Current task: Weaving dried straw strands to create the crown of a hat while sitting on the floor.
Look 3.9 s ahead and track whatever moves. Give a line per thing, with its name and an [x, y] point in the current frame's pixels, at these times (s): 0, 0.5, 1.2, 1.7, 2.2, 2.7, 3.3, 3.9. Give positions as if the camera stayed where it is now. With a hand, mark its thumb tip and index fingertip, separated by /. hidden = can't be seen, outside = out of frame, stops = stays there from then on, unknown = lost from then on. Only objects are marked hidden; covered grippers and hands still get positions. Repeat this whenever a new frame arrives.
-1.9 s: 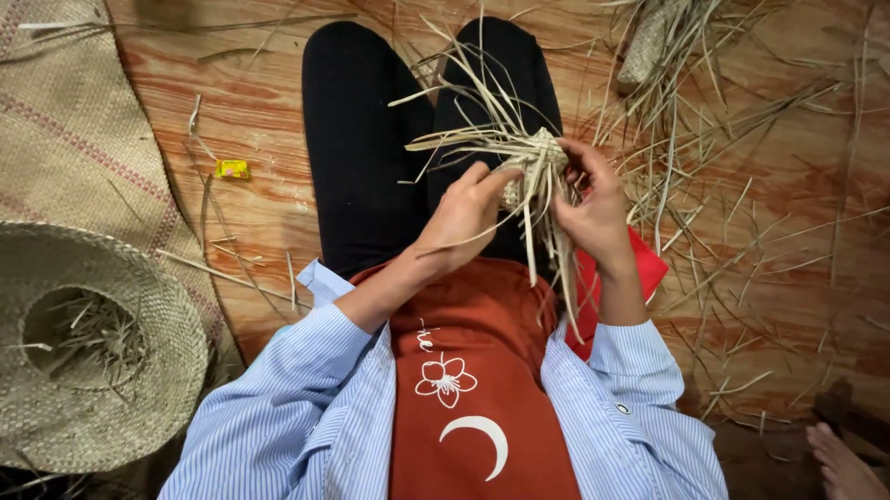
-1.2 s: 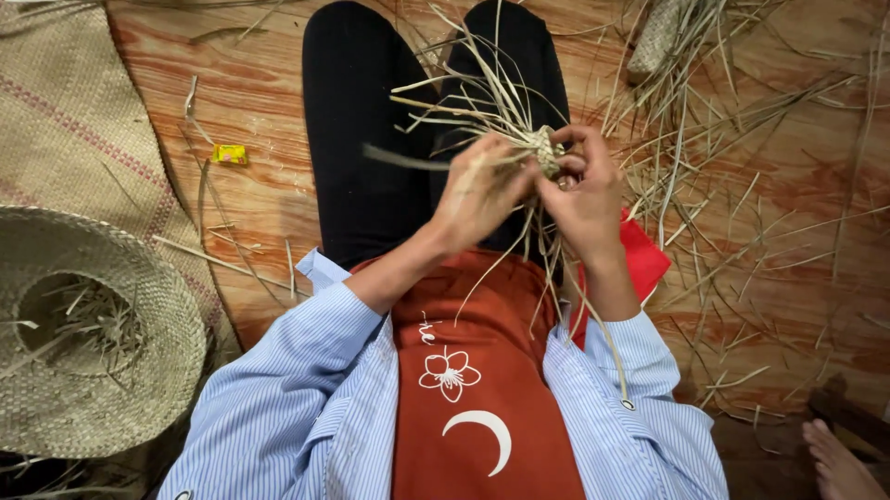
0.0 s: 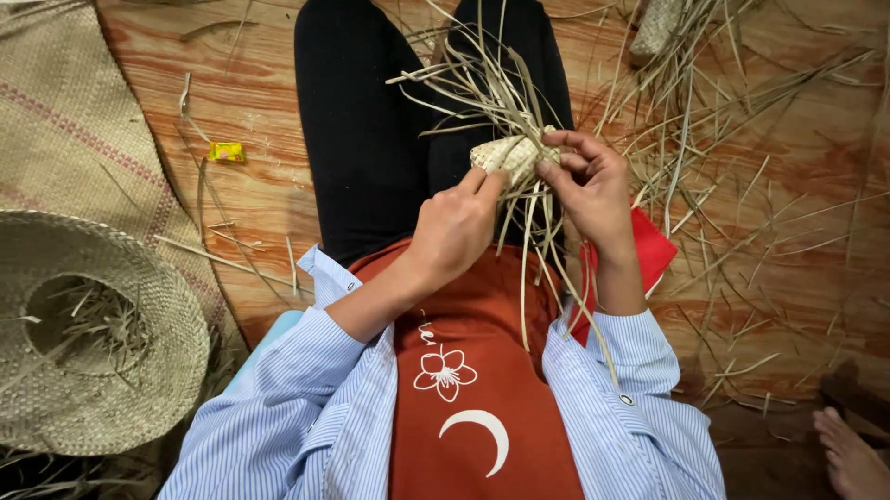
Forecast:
left hand: [485, 195]/[501, 177] [496, 188]/[515, 173] [496, 191]/[515, 172] [496, 186]/[508, 178] [515, 177]/[530, 168] [508, 183]/[514, 175] [492, 172]/[494, 178] [503, 167]/[502, 179]
right hand: [537, 164]/[545, 133] [538, 165]/[547, 136] [536, 168]/[544, 139] [533, 168]/[542, 139] [544, 162]/[556, 136] [537, 175]/[547, 151] [550, 149]/[541, 145] [560, 153]/[550, 132]

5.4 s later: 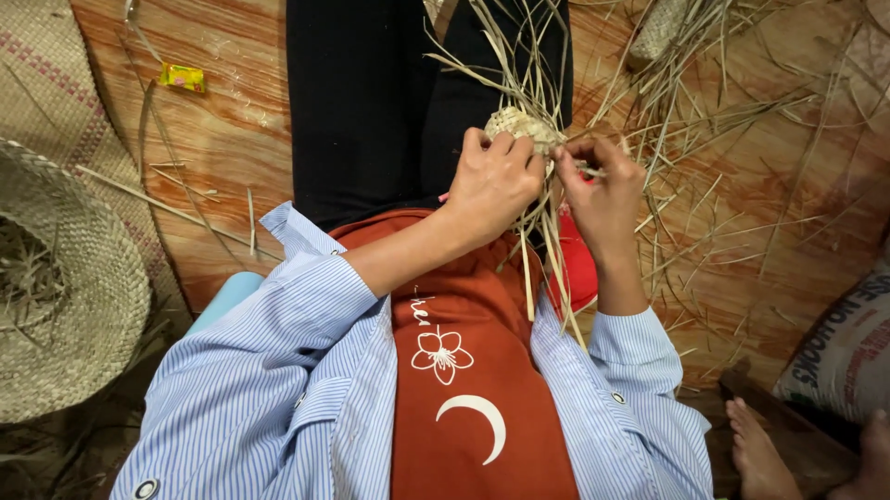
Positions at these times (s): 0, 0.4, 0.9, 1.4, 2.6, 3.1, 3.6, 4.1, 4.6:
thin pink tool: [444, 197] [440, 201] hidden hidden hidden hidden hidden [439, 167] [441, 162]
right hand: [557, 154]/[564, 155] [562, 158]/[568, 157] [556, 157]/[565, 158] [559, 159]/[568, 158] [558, 145]/[581, 144] stops

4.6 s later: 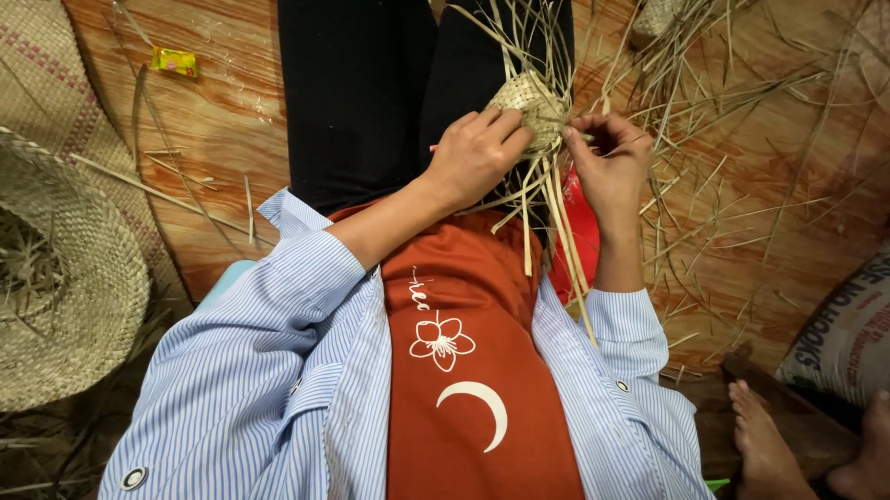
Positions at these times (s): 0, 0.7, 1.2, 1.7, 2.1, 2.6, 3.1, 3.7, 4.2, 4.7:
thin pink tool: [434, 147] [411, 139] hidden hidden hidden [387, 178] [435, 175] [440, 159] [440, 170] hidden
left hand: [529, 129]/[522, 138] [506, 129]/[510, 115] [529, 116]/[520, 71] [526, 126]/[523, 76] [522, 124]/[519, 78] [484, 130]/[472, 124] [516, 151]/[546, 129] [530, 149]/[540, 138] [519, 153]/[538, 141] [523, 143]/[536, 139]
right hand: [565, 133]/[575, 126] [565, 130]/[575, 121] [561, 128]/[576, 122] [551, 136]/[562, 129] [558, 135]/[566, 126] [569, 132]/[598, 108] [567, 134]/[600, 111] [567, 136]/[599, 111] stops

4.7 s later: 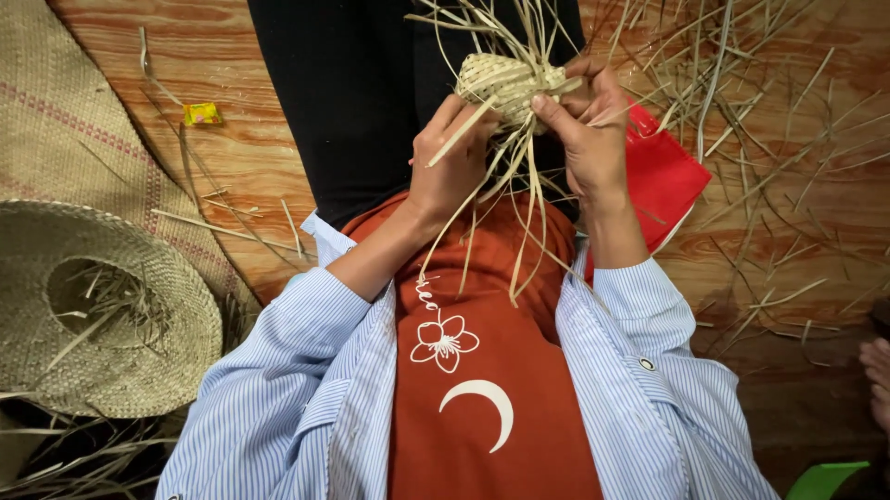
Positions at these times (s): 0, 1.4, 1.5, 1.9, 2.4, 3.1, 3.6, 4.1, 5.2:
small woven straw piece with loose strands: [506, 89] [518, 138] [517, 138] [517, 141] [518, 136] [512, 128] [530, 111] [556, 107] [545, 130]
thin pink tool: hidden hidden hidden hidden hidden hidden [421, 143] [439, 129] [437, 149]
left hand: [484, 124]/[496, 116] [510, 173]/[508, 152] [509, 173]/[506, 156] [507, 179]/[506, 178] [505, 175]/[500, 177] [488, 169]/[485, 149] [490, 163]/[492, 154] [524, 158]/[517, 161] [512, 157]/[511, 148]
right hand: [537, 103]/[568, 70] [548, 143]/[562, 140] [550, 144]/[558, 138] [549, 142]/[557, 141] [545, 143]/[552, 142] [538, 145]/[538, 132] [553, 111]/[554, 93] [592, 90]/[594, 75] [578, 97]/[583, 73]

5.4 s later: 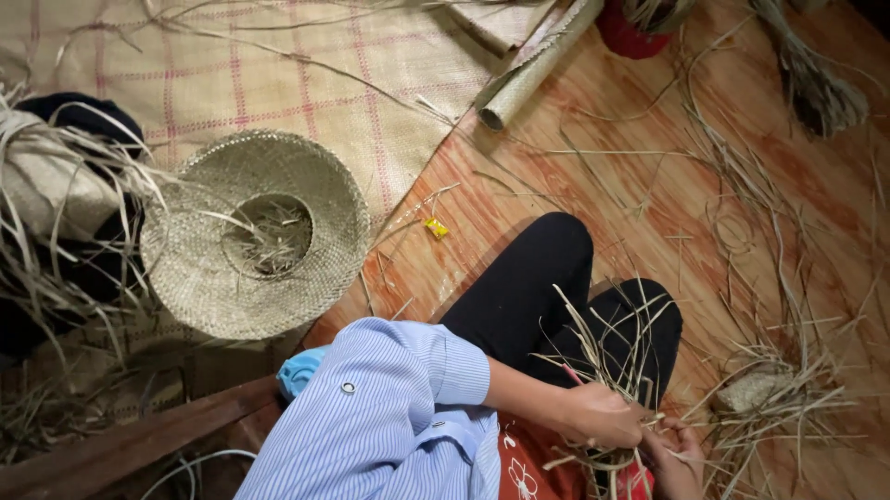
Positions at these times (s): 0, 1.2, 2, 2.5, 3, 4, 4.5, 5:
small woven straw piece with loose strands: [629, 433] [637, 438] [659, 429] [661, 418] [648, 396] [668, 434] [663, 414] [653, 415]
thin pink tool: [573, 375] hidden hidden hidden [598, 334] [621, 365] [582, 372] [563, 371]
left hand: [628, 433]/[616, 430] [632, 443]/[624, 434] [635, 444]/[663, 408] [637, 429]/[664, 397] [640, 407]/[639, 406] [666, 425]/[679, 428] [614, 439]/[621, 439] [585, 435]/[595, 430]
right hand: [647, 431]/[659, 425] [647, 450]/[649, 430] [684, 437]/[690, 441] [680, 428]/[687, 430] [664, 399]/[683, 387] [667, 443]/[714, 434] [679, 440]/[725, 435] [683, 437]/[725, 440]

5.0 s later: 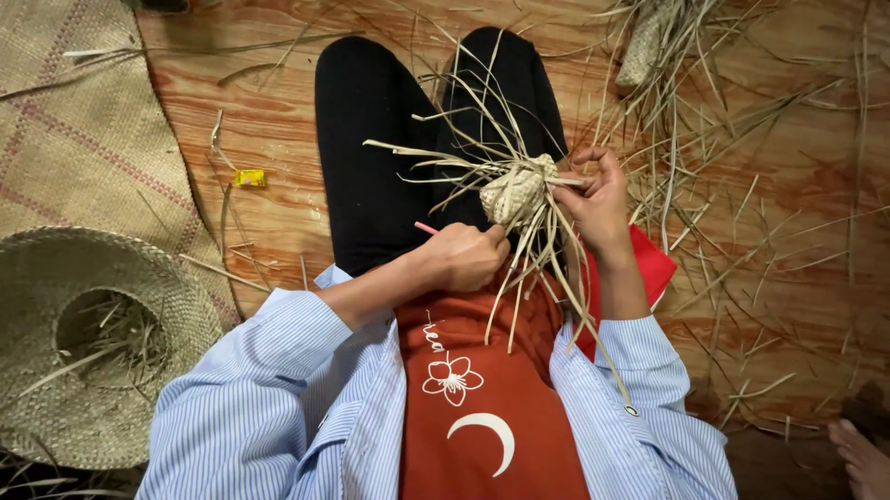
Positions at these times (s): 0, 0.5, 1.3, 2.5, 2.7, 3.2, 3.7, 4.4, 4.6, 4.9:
small woven straw piece with loose strands: [519, 192] [518, 191] [529, 221] [529, 213] [530, 213] [527, 219] [517, 227] [509, 215] [513, 215] [516, 217]
thin pink tool: [427, 229] [420, 244] hidden [428, 194] [427, 204] [426, 198] hidden hidden hidden hidden
left hand: [486, 260]/[494, 246] [493, 263]/[493, 251] [524, 201]/[522, 196] [508, 206]/[510, 198] [502, 206]/[509, 197] [508, 205]/[519, 204] [509, 208]/[523, 205] [509, 200]/[501, 200] stops
right hand: [552, 186]/[582, 155] [554, 192]/[555, 172] [548, 220]/[549, 191] [550, 212]/[559, 192] [549, 212]/[559, 189] [551, 213]/[559, 191] [543, 217]/[551, 195] [571, 214]/[575, 192] [565, 211]/[571, 198] [564, 209]/[561, 205]

